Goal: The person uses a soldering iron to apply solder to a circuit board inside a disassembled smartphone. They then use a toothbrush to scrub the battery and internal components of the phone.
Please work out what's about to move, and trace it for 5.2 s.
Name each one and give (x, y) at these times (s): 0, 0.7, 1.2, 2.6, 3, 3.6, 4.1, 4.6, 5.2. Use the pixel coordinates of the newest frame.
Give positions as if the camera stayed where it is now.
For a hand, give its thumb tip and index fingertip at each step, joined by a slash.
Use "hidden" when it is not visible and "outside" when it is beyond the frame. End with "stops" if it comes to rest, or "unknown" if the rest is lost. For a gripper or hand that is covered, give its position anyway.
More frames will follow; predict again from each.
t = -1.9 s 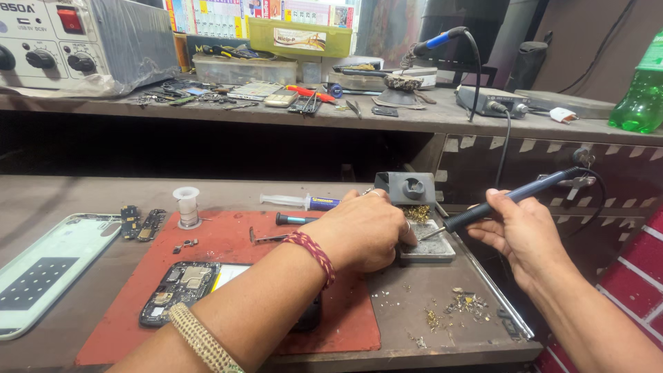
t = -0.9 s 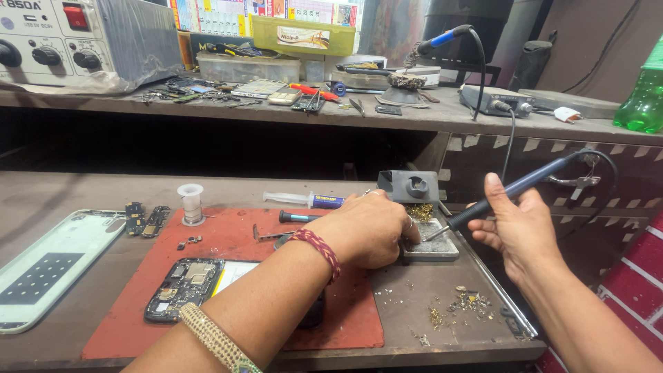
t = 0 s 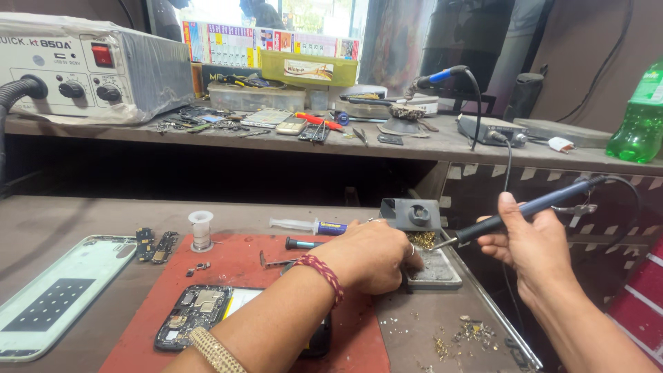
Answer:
blue and black soldering iron: (513, 216) (502, 215) (496, 220) (504, 221) (471, 207) (315, 198) (308, 202) (316, 209) (316, 210)
left hand: (386, 274)/(422, 270) (380, 257)/(406, 241) (377, 256)/(402, 239) (373, 263)/(400, 245) (323, 239)/(338, 237) (197, 241)/(201, 198) (200, 239)/(206, 216) (210, 245)/(220, 221) (215, 248)/(225, 226)
right hand: (505, 195)/(505, 211) (484, 208)/(483, 213) (479, 216)/(477, 214) (493, 214)/(490, 214) (467, 193)/(450, 213) (297, 184)/(299, 205) (302, 187)/(302, 209) (315, 193)/(308, 218) (315, 192)/(306, 219)

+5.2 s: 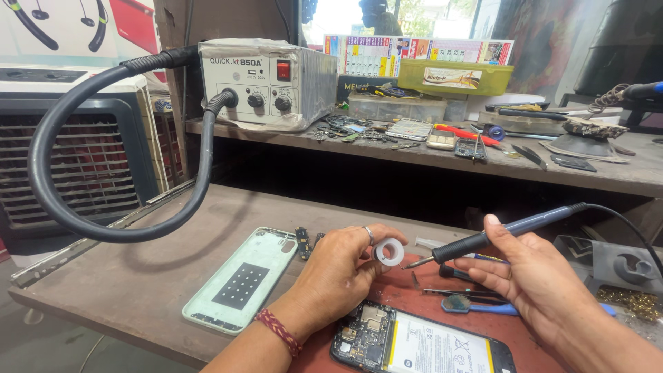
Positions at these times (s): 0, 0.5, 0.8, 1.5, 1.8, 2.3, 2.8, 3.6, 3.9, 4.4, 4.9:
white solder wire spool: (388, 252) (390, 253) (391, 255) (391, 253) (391, 254) (391, 255) (393, 255) (352, 233) (355, 240) stops
left hand: (389, 263)/(401, 242) (389, 266)/(401, 244) (387, 268)/(406, 244) (390, 267)/(401, 244) (387, 269)/(405, 244) (392, 267)/(404, 243) (393, 272)/(404, 246) (360, 251)/(360, 213) (362, 259)/(358, 214) (358, 230)/(362, 227) (370, 292)/(379, 287)

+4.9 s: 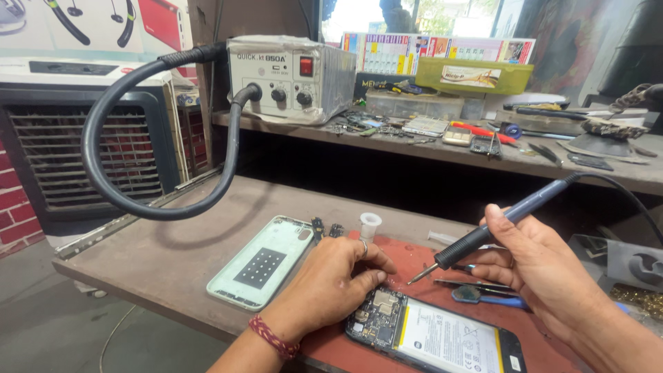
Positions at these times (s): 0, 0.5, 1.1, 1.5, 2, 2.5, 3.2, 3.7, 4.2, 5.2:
blue and black soldering iron: (493, 228) (468, 224) (457, 224) (462, 223) (466, 225) stops
right hand: (495, 209)/(484, 232) (465, 208)/(459, 235) (459, 211)/(444, 236) (464, 211)/(447, 237) (465, 210)/(455, 235) stops

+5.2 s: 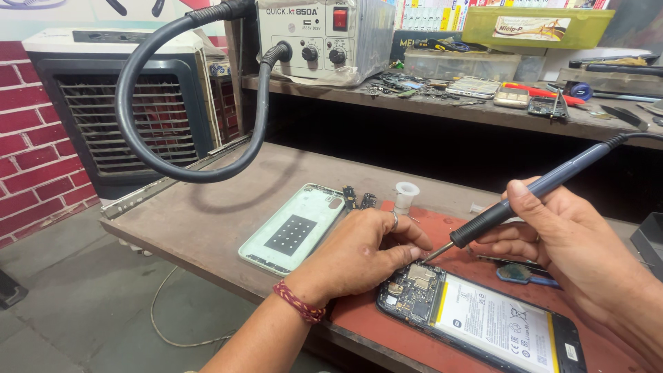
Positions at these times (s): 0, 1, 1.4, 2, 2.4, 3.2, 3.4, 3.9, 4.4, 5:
left hand: (417, 253)/(425, 249) (418, 257)/(430, 253) (415, 257)/(431, 253) (417, 256)/(431, 251) (416, 257)/(430, 252) (415, 260)/(431, 255) (416, 260)/(431, 256) (417, 260)/(431, 254) (417, 253)/(429, 249) (422, 270)/(431, 263)

